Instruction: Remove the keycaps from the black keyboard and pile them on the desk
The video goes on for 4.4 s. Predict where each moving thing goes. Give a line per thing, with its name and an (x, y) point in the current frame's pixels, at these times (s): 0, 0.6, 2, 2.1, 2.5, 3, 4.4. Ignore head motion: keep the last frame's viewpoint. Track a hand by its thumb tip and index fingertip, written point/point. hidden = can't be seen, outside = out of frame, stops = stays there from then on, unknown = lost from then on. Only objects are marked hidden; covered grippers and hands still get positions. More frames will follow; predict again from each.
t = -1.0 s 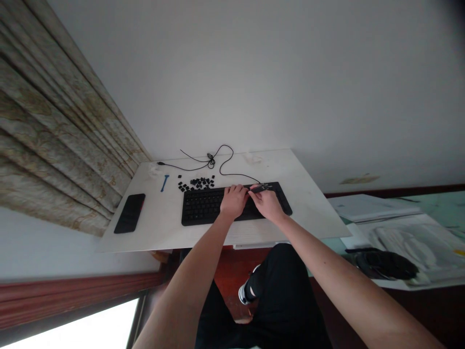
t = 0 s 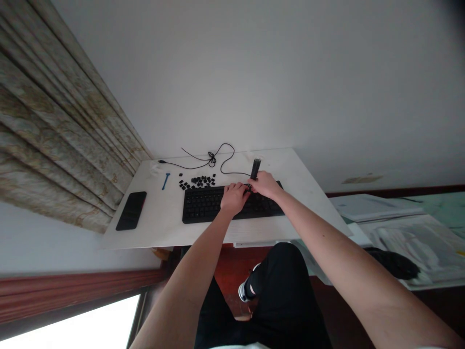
black keycap puller: (255, 171) (255, 168) (309, 180) (309, 180) (310, 179) (312, 178) (264, 177)
left hand: (249, 193)/(247, 191) (246, 191)/(246, 190) (210, 180)/(207, 176) (219, 181)/(216, 175) (258, 193)/(259, 187) (251, 193)/(256, 186) (255, 193)/(255, 191)
right hand: (247, 181)/(249, 185) (248, 178)/(249, 180) (295, 180)/(293, 184) (295, 180)/(293, 184) (295, 179)/(293, 184) (293, 175)/(295, 180) (255, 184)/(256, 187)

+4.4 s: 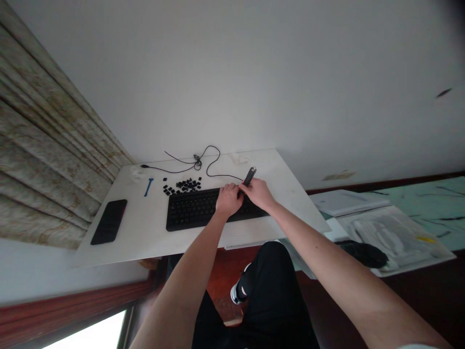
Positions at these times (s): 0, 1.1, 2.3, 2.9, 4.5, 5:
black keycap puller: (248, 178) (251, 184) (250, 180) (248, 187) (292, 182) (292, 182)
left hand: (241, 195)/(241, 193) (241, 194)/(241, 192) (243, 195)/(240, 192) (240, 194)/(240, 191) (185, 179)/(187, 180) (176, 179)/(180, 176)
right hand: (239, 186)/(241, 189) (241, 189)/(241, 190) (240, 185)/(241, 187) (239, 191)/(239, 191) (279, 181)/(277, 186) (278, 181)/(277, 186)

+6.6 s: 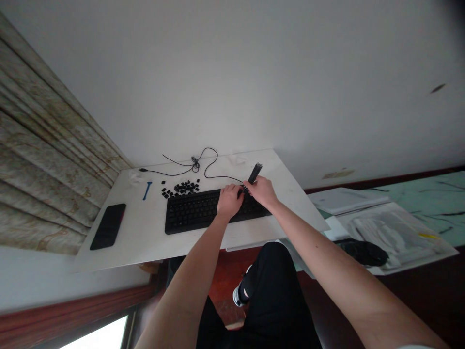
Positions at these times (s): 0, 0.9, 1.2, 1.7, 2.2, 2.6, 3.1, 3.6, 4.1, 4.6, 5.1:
black keycap puller: (254, 174) (247, 177) (253, 184) (254, 194) (261, 190) (279, 185) (291, 184) (290, 184) (290, 183) (294, 183) (262, 173)
black keycap: hidden hidden hidden hidden hidden (240, 189) (223, 183) (182, 185) hidden hidden hidden
left hand: (242, 194)/(242, 191) (244, 195)/(242, 192) (245, 195)/(244, 192) (242, 196)/(245, 192) (243, 193)/(244, 192) (240, 191)/(242, 185) (223, 183)/(227, 182) (183, 186)/(187, 186) (229, 189)/(235, 184) (247, 195)/(249, 189) (250, 193)/(249, 189)
right hand: (244, 183)/(246, 186) (241, 187)/(243, 188) (243, 190)/(243, 191) (244, 195)/(243, 194) (247, 192)/(247, 191) (264, 184)/(265, 185) (278, 181)/(276, 188) (276, 182)/(274, 188) (277, 182)/(275, 188) (279, 180)/(278, 185) (251, 180)/(256, 186)

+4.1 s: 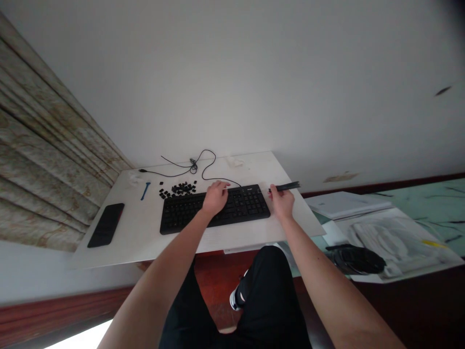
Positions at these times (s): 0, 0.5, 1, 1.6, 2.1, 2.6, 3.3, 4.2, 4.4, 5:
black keycap puller: (286, 186) (289, 186) (257, 175) (252, 179) (257, 185) (254, 195) (257, 197) (285, 185) stops
black keycap: hidden hidden hidden hidden hidden hidden hidden (224, 184) (197, 183) hidden
left hand: (224, 191)/(230, 187) (242, 197)/(245, 191) (245, 195)/(244, 191) (242, 195)/(244, 194) (245, 196)/(245, 194) (243, 196)/(245, 193) (243, 194)/(245, 193) (222, 185)/(225, 180) (196, 184)/(199, 183) (207, 190)/(213, 185)
right hand: (272, 185)/(271, 190) (274, 183)/(273, 188) (246, 182)/(251, 189) (244, 186)/(246, 189) (244, 190)/(245, 190) (244, 196)/(243, 194) (245, 197)/(244, 193) (272, 184)/(271, 191) stops

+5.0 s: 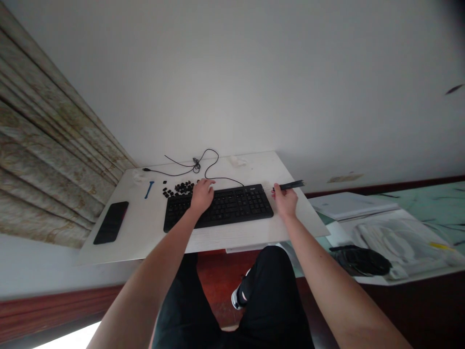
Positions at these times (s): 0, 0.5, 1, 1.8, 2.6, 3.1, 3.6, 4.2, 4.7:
black keycap puller: (289, 185) (289, 186) (276, 181) (259, 174) (260, 171) (256, 176) (263, 183) (268, 184) (292, 185)
left hand: (210, 189)/(216, 184) (246, 194)/(250, 191) (251, 196)/(251, 188) (250, 194)/(250, 192) (251, 195)/(251, 193) (250, 194)/(249, 194) (252, 194)/(252, 192) (252, 194)/(251, 193) (248, 191)/(249, 191)
right hand: (275, 184)/(274, 190) (276, 185)/(275, 189) (263, 183)/(264, 187) (252, 184)/(252, 187) (252, 182)/(254, 184) (249, 185)/(251, 186) (251, 188)/(253, 188) (255, 188)/(256, 188) (278, 184)/(277, 190)

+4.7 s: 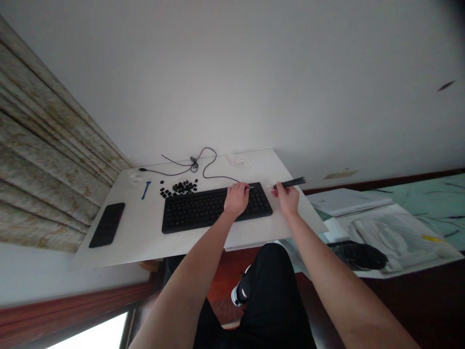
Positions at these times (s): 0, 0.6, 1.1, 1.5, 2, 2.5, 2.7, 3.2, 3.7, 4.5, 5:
black keycap puller: (291, 183) (287, 183) (287, 182) (290, 183) (277, 177) (267, 174) (264, 172) (262, 178) (266, 190) (291, 185) (290, 183)
black keycap: (247, 188) (187, 179) hidden hidden hidden hidden hidden hidden hidden hidden hidden
black keycap: hidden hidden hidden hidden hidden hidden hidden hidden hidden (234, 181) (199, 181)
left hand: (247, 190)/(248, 189) (188, 178)/(190, 181) (197, 179)/(200, 177) (250, 194)/(254, 190) (255, 195)/(253, 189) (254, 192)/(253, 191) (253, 193)/(252, 191) (256, 193)/(254, 191) (255, 192)/(256, 190) (234, 180)/(237, 179) (200, 183)/(202, 181)
right hand: (277, 183)/(276, 188) (275, 183)/(272, 188) (274, 183)/(273, 188) (277, 183)/(275, 188) (264, 181)/(266, 185) (257, 183)/(259, 187) (256, 182)/(258, 186) (254, 185)/(253, 186) (257, 192)/(254, 190) (278, 183)/(277, 188) (277, 182)/(276, 187)

